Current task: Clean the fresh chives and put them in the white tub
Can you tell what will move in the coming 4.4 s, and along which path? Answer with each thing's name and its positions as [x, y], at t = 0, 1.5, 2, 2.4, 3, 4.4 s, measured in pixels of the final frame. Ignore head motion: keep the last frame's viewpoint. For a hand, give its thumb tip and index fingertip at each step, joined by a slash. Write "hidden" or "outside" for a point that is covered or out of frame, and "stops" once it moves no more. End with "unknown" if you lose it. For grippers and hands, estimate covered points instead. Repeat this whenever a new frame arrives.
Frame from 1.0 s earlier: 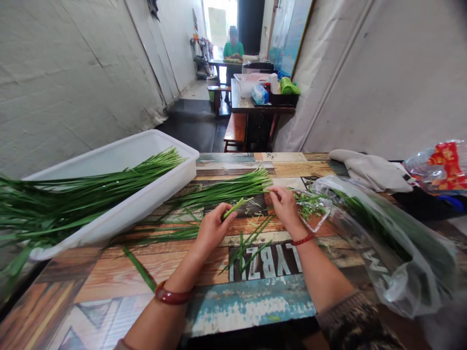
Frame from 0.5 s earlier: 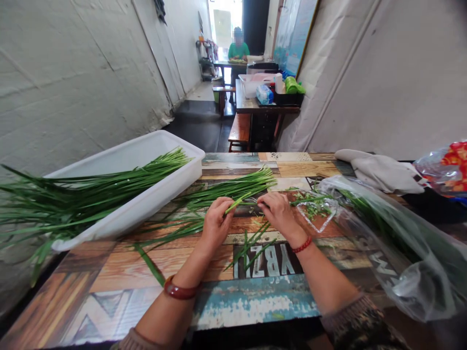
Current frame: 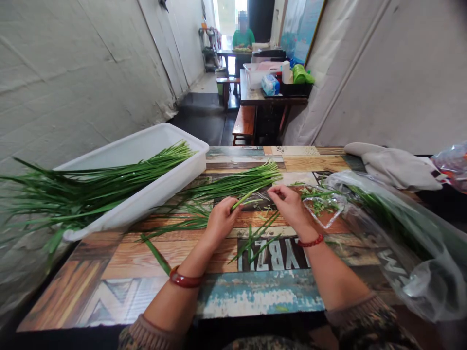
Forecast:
small bunch of green chives: [236, 205] [235, 204] [234, 205] [232, 205] [234, 204] [246, 212]
left hand: [242, 205]/[240, 213] [241, 204]/[239, 209] [240, 204]/[240, 210] [240, 203]/[243, 203] [240, 202]/[244, 203] [251, 213]/[246, 222]
right hand: [270, 193]/[267, 194] [281, 187]/[276, 179] [272, 198]/[270, 199] [274, 204]/[274, 206] [276, 199]/[275, 203] [270, 198]/[267, 203]

